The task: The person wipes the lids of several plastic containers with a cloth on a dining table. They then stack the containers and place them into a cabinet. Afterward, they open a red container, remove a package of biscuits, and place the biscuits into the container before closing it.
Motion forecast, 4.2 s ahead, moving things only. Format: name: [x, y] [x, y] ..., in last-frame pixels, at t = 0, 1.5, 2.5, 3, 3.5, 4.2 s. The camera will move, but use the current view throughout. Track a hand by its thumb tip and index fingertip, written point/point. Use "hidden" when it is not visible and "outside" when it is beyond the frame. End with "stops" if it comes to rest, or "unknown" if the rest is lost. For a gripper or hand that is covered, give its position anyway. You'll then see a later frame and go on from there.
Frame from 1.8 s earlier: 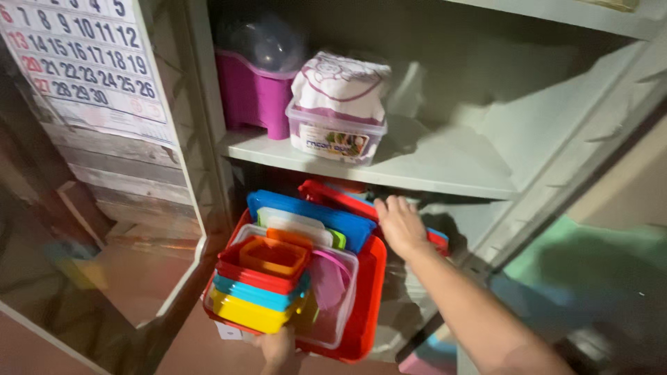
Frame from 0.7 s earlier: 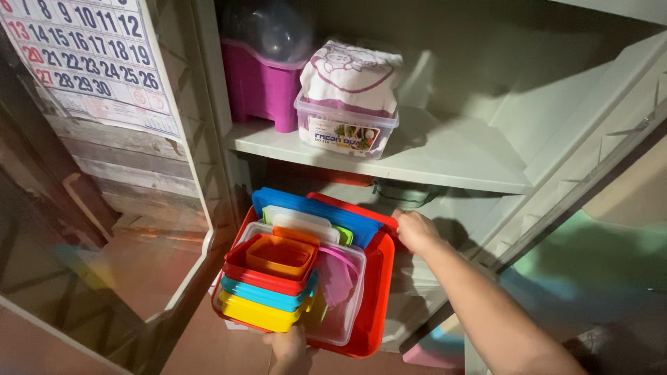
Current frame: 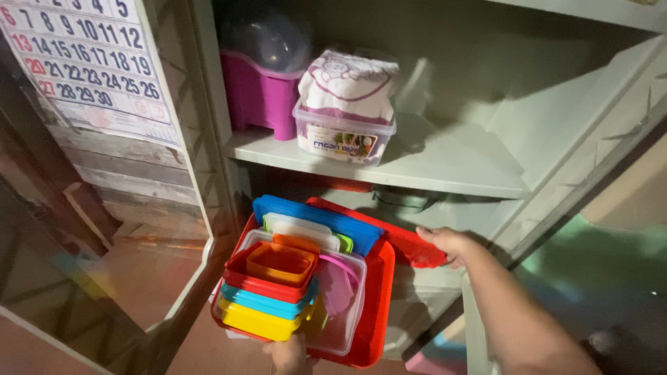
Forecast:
red bin filled with colorful containers and lids: [305, 283] [298, 261] [296, 270] [297, 290] [300, 280] [304, 280]
large light blue lid: hidden [391, 199] [341, 199] [338, 190] [372, 191] [381, 188]
red bin lid: [384, 231] [404, 260] stops
left hand: [297, 318]/[275, 338] [298, 289]/[270, 316] [293, 306]/[274, 328] [284, 322]/[276, 331] [294, 309]/[286, 316] [283, 296]/[307, 285]
right hand: [421, 230]/[423, 236] [453, 217]/[463, 215] [428, 215]/[424, 209] [428, 213]/[428, 204] [479, 226]/[473, 221] [468, 219]/[480, 220]

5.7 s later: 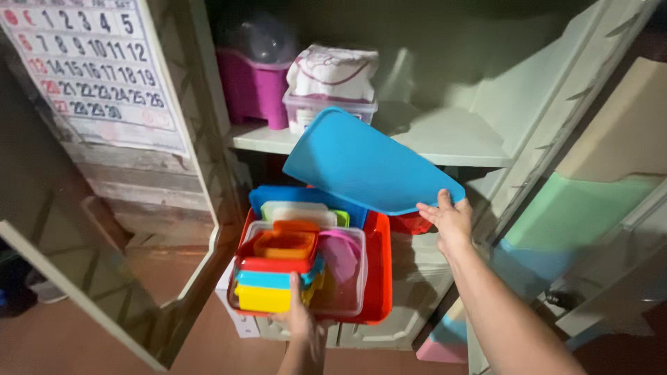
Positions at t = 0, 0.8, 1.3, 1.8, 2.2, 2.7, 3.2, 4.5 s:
red bin filled with colorful containers and lids: [311, 262] [311, 249] [314, 254] [313, 254] [316, 248] [313, 239] [305, 243] [316, 246]
large light blue lid: [367, 165] [371, 167] [326, 163] [338, 168] [336, 177] [286, 172] [341, 174] [323, 173]
red bin lid: [409, 223] [409, 223] [409, 223] [409, 223] [409, 223] [409, 223] [409, 223] [399, 184]
left hand: [294, 278]/[272, 308] [296, 264]/[288, 270] [296, 273]/[301, 274] [293, 277]/[290, 282] [293, 269]/[294, 271] [300, 257]/[276, 274] [300, 243]/[275, 274] [292, 256]/[276, 274]
right hand: [443, 189]/[438, 187] [445, 181]/[441, 178] [409, 168]/[406, 161] [401, 169]/[400, 168] [386, 190]/[390, 189] [320, 176]/[289, 166] [291, 199]/[288, 160] [420, 203]/[427, 200]

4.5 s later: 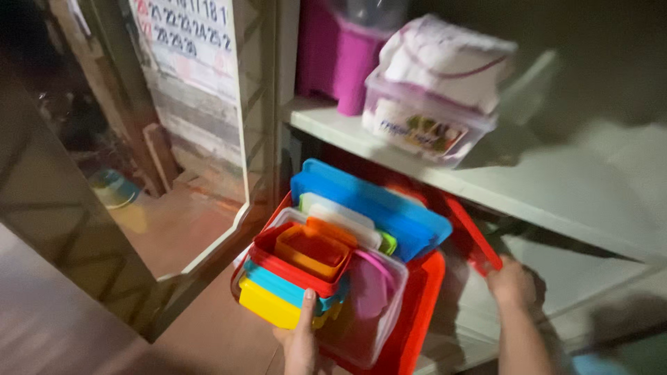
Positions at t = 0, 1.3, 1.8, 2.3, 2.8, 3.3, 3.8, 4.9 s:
red bin filled with colorful containers and lids: [342, 283] [324, 332] [314, 330] [328, 312] [364, 269] [365, 231] [373, 238] [360, 260]
large light blue lid: [375, 196] [360, 222] [357, 211] [357, 212] [374, 193] hidden hidden hidden
red bin lid: [464, 227] [345, 306] [321, 266] [354, 277] [493, 355] [477, 312] [490, 312] [384, 218]
left hand: [310, 290]/[287, 298] [313, 314]/[285, 334] [318, 294]/[295, 330] [311, 306]/[283, 338] [348, 242]/[337, 265] [356, 216]/[349, 223] [365, 223]/[363, 237] [363, 194]/[361, 185]
right hand: [484, 260]/[494, 257] outside/[437, 350] [390, 324]/[380, 286] [432, 335]/[428, 310] outside [472, 342]/[483, 315] [485, 332]/[500, 309] [403, 316]/[429, 261]

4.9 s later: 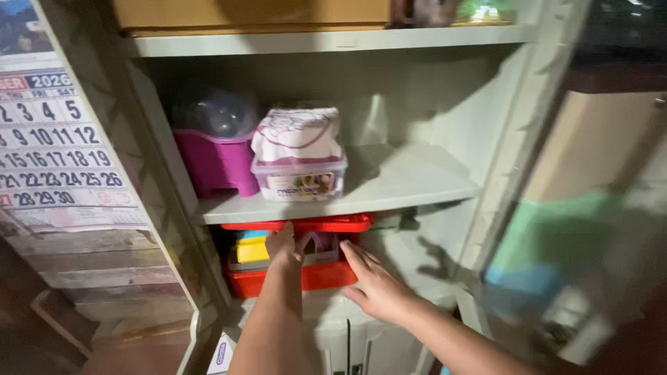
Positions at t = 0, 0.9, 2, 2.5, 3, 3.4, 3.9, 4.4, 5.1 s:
red bin filled with colorful containers and lids: [297, 266] [307, 242] [299, 347] [299, 347] [299, 347] [299, 347] [299, 347] [299, 347] hidden
red bin lid: [299, 224] [338, 193] [315, 316] [315, 316] [315, 316] [315, 316] hidden hidden hidden
left hand: [289, 221]/[285, 215] [289, 216]/[289, 213] [311, 300]/[274, 272] outside outside outside outside unknown
right hand: [345, 292]/[346, 242] [313, 251]/[314, 209] [337, 340]/[346, 270] outside/[380, 355] outside outside outside unknown

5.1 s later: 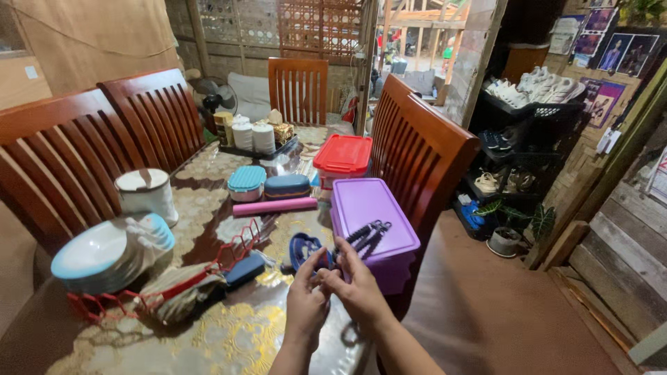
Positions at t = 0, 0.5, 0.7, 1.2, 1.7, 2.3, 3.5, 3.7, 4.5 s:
red embossed snack box lid: [343, 153] [343, 153] [343, 153] [343, 153] [345, 150] [338, 142] [253, 196] [212, 261] [194, 374]
clear plastic snack box: [339, 178] [339, 178] [339, 178] [339, 178] [342, 179] [338, 174] [248, 253] [219, 309] outside
blue and white cloth: [305, 253] [305, 253] [305, 253] [305, 253] [305, 253] [305, 253] [305, 253] [305, 253] [322, 258]
left hand: [334, 279]/[326, 250] [318, 248]/[313, 225] [322, 232]/[319, 211] [321, 219]/[324, 215] [311, 225]/[312, 223] [309, 224]/[310, 222] [198, 226]/[211, 224] [159, 272]/[159, 269] outside
right hand: [324, 272]/[338, 241] [312, 234]/[327, 213] [316, 221]/[330, 202] [329, 202]/[340, 192] [356, 166]/[368, 168] [352, 154]/[353, 158] [309, 201]/[302, 195] [291, 244]/[276, 238] [309, 283]/[316, 269]

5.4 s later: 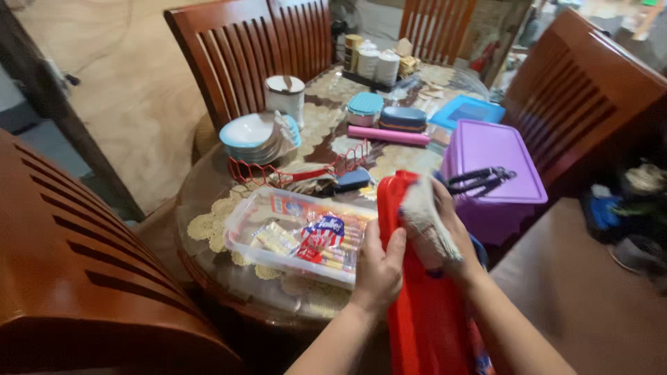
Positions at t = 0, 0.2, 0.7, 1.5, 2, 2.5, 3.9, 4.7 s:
red embossed snack box lid: [422, 286] [413, 252] [458, 271] [436, 249] [372, 236] [444, 280] [308, 175] [389, 177]
blue and white cloth: [429, 227] [436, 292] [472, 292] [450, 234] [417, 272] [538, 232] [430, 215] [430, 215]
left hand: [397, 225]/[392, 222] [392, 208]/[392, 212] [427, 222]/[421, 220] [427, 214]/[450, 213] [363, 232]/[372, 214] [398, 251]/[404, 240] [292, 166]/[274, 164] [317, 230]/[304, 214]
right hand: [421, 216]/[434, 182] [431, 309]/[451, 263] [457, 299]/[463, 268] [441, 226]/[435, 197] [406, 277]/[409, 250] [515, 223]/[520, 231] [377, 211]/[370, 183] [391, 216]/[387, 191]

